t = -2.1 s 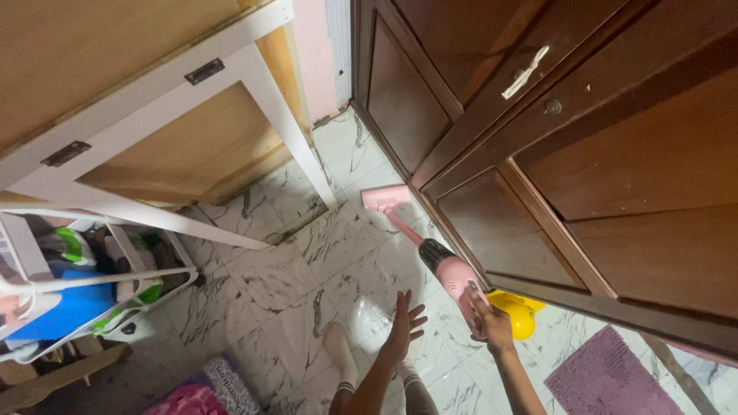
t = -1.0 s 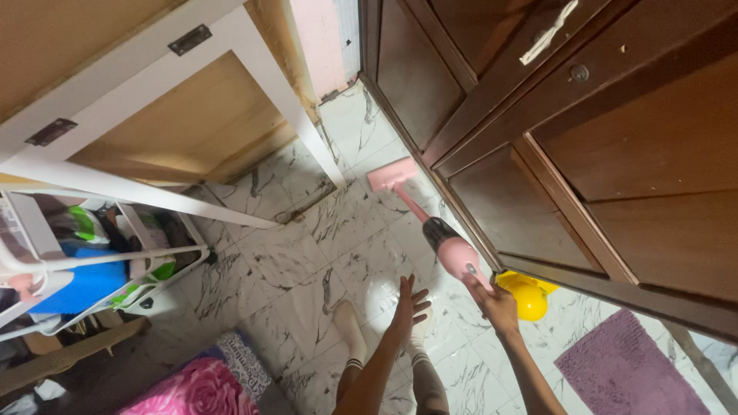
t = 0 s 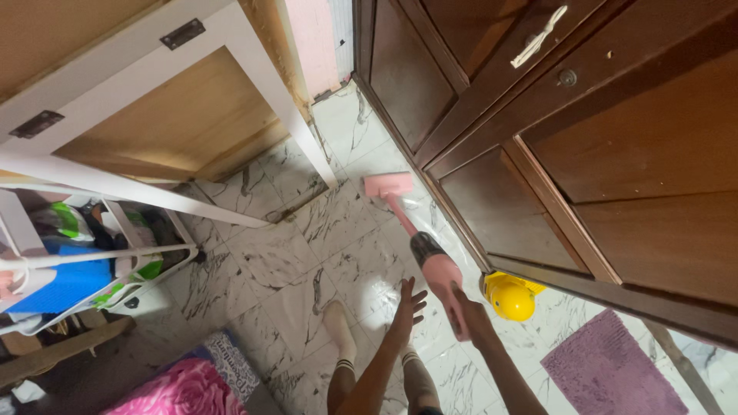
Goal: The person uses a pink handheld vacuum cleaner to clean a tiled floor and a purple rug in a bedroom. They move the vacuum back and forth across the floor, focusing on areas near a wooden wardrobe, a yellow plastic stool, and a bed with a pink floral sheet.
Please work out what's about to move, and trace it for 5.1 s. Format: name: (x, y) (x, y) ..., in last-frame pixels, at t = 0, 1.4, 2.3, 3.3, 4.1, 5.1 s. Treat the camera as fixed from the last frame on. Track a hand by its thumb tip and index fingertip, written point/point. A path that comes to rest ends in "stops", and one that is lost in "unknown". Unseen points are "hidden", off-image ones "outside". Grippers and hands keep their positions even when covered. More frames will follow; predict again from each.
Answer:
pink handheld stick vacuum cleaner: (427, 249) (421, 225) (421, 215) (426, 248) (409, 225) (404, 223)
left hand: (403, 285)/(411, 280) (409, 288)/(419, 282) (413, 285)/(422, 280) (411, 291)/(418, 288) (394, 283)/(401, 273) (389, 284)/(395, 274)
right hand: (455, 286)/(452, 314) (454, 256)/(450, 281) (456, 242)/(451, 263) (455, 289)/(447, 302) (444, 256)/(432, 261) (436, 256)/(422, 258)

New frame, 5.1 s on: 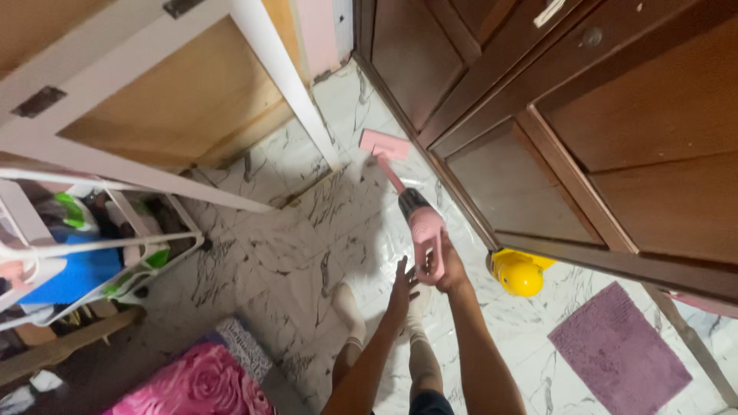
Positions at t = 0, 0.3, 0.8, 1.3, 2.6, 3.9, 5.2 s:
pink handheld stick vacuum cleaner: (413, 205) (411, 231) (410, 212) (412, 233) (370, 140) (389, 208) (427, 267)
left hand: (400, 266)/(404, 256) (395, 279)/(398, 270) (395, 276)/(394, 262) (398, 275)/(403, 268) (392, 206)/(398, 199) (396, 238)/(410, 256) (421, 292)/(424, 290)
right hand: (446, 237)/(432, 240) (445, 267)/(429, 281) (445, 243)/(432, 250) (425, 284)/(425, 298) (395, 188)/(395, 190) (408, 244)/(406, 250) (430, 305)/(425, 312)

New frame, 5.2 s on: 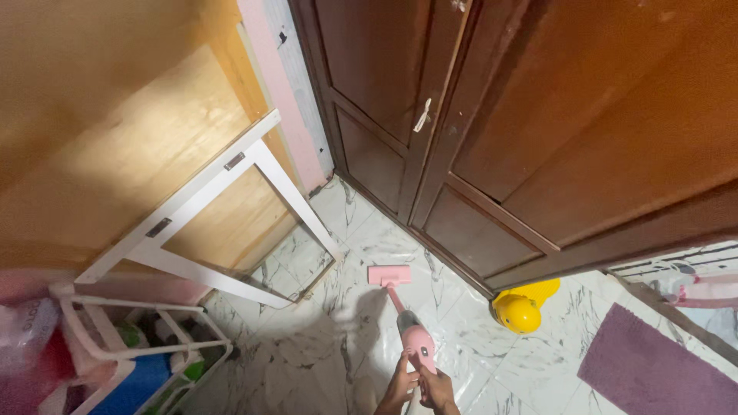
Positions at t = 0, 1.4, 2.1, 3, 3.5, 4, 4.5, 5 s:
pink handheld stick vacuum cleaner: (409, 324) (419, 338) (471, 340) (477, 365) (462, 319) (512, 349) (506, 330) (547, 368)
left hand: (405, 349)/(415, 349) (391, 388)/(402, 389) outside/(471, 410) (470, 401)/(473, 394) (497, 379)/(479, 354) (555, 401)/(529, 377) (546, 384)/(528, 365) (552, 397)/(540, 378)
right hand: (418, 361)/(416, 370) (426, 388)/(425, 395) (486, 398)/(486, 404) outside (488, 366)/(488, 374) (557, 397)/(557, 404) (547, 375)/(553, 385) outside

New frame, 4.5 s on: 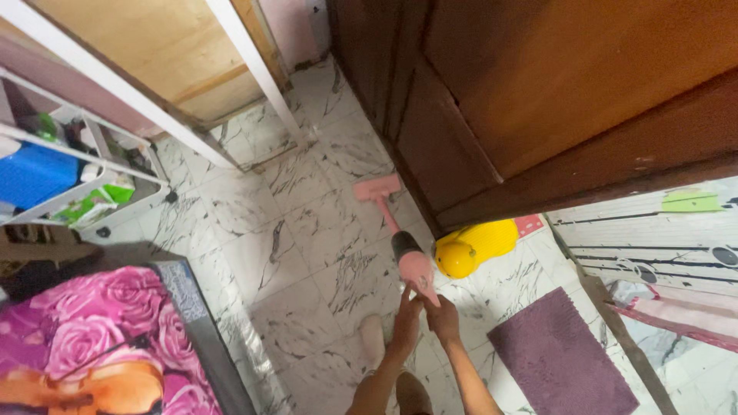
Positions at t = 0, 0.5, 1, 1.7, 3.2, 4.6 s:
pink handheld stick vacuum cleaner: (406, 246) (428, 290) (405, 256) (415, 339) (401, 345) (481, 366)
left hand: (419, 300)/(412, 282) (419, 313)/(418, 298) (421, 314)/(416, 298) (392, 365)/(392, 349) (385, 385)/(387, 388) (453, 404)/(449, 400)
right hand: (424, 294)/(426, 306) (450, 349)/(450, 359) (424, 305)/(426, 317) (425, 395)/(423, 410) (390, 399)/(381, 412) (456, 409)/(440, 405)

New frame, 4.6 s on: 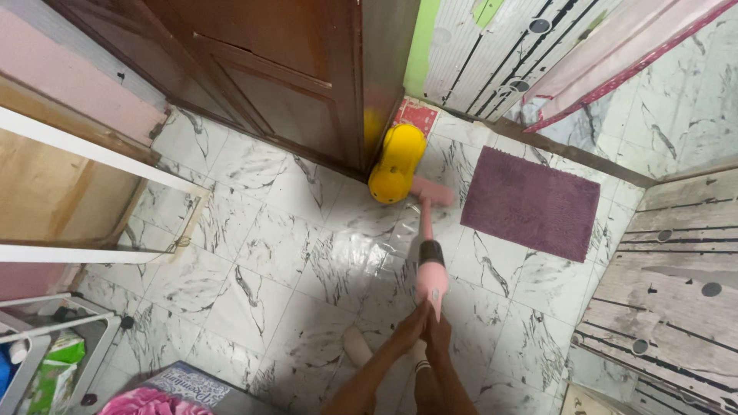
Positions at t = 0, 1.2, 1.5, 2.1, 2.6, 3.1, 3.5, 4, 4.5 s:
pink handheld stick vacuum cleaner: (431, 254) (462, 195) (464, 220) (457, 232) (483, 172) (475, 184) (497, 161) (529, 155) (514, 175)
left hand: (426, 301)/(430, 298) (406, 267)/(407, 269) (420, 271)/(422, 272) (448, 278)/(445, 277) (435, 272)/(436, 274) (440, 245)/(444, 247) (461, 239)/(465, 242) (530, 238)/(524, 238) (514, 230)/(518, 229)
right hand: (431, 302)/(424, 308) (462, 233)/(458, 251) (463, 264)/(458, 282) (454, 276)/(446, 288) (487, 208)/(479, 225) (484, 225)/(475, 244) (505, 193)/(498, 209) (543, 186)/(535, 206) (527, 202)/(519, 215)

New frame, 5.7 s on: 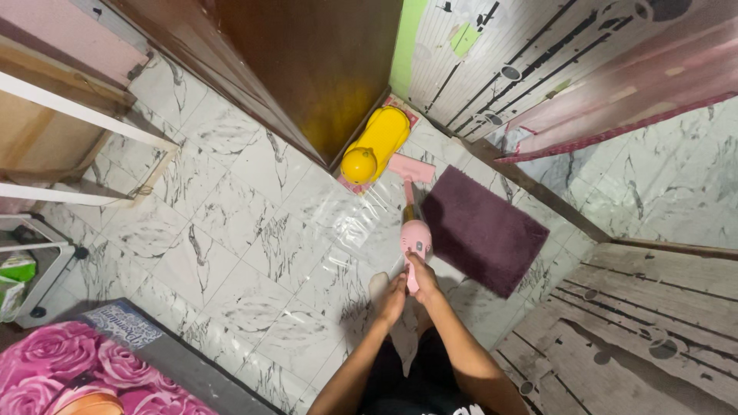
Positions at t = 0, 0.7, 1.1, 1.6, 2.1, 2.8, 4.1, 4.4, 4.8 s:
pink handheld stick vacuum cleaner: (413, 216) (446, 247) (464, 297) (453, 317) (436, 285) (449, 286) (448, 296) (441, 313) (449, 307)
left hand: (403, 274)/(408, 270) (433, 304)/(432, 298) (477, 350)/(465, 332) (459, 362)/(449, 358) (428, 331)/(425, 331) (436, 340)/(431, 329) (437, 335)/(433, 338) (427, 362)/(424, 363) (437, 352)/(433, 358)
right hand: (409, 254)/(406, 255) (447, 300)/(445, 304) (476, 355)/(473, 360) (461, 385)/(456, 392) (430, 330)/(422, 334) (438, 336)/(429, 338) (434, 346)/(426, 346) (422, 370)/(414, 371) (429, 359)/(421, 362)

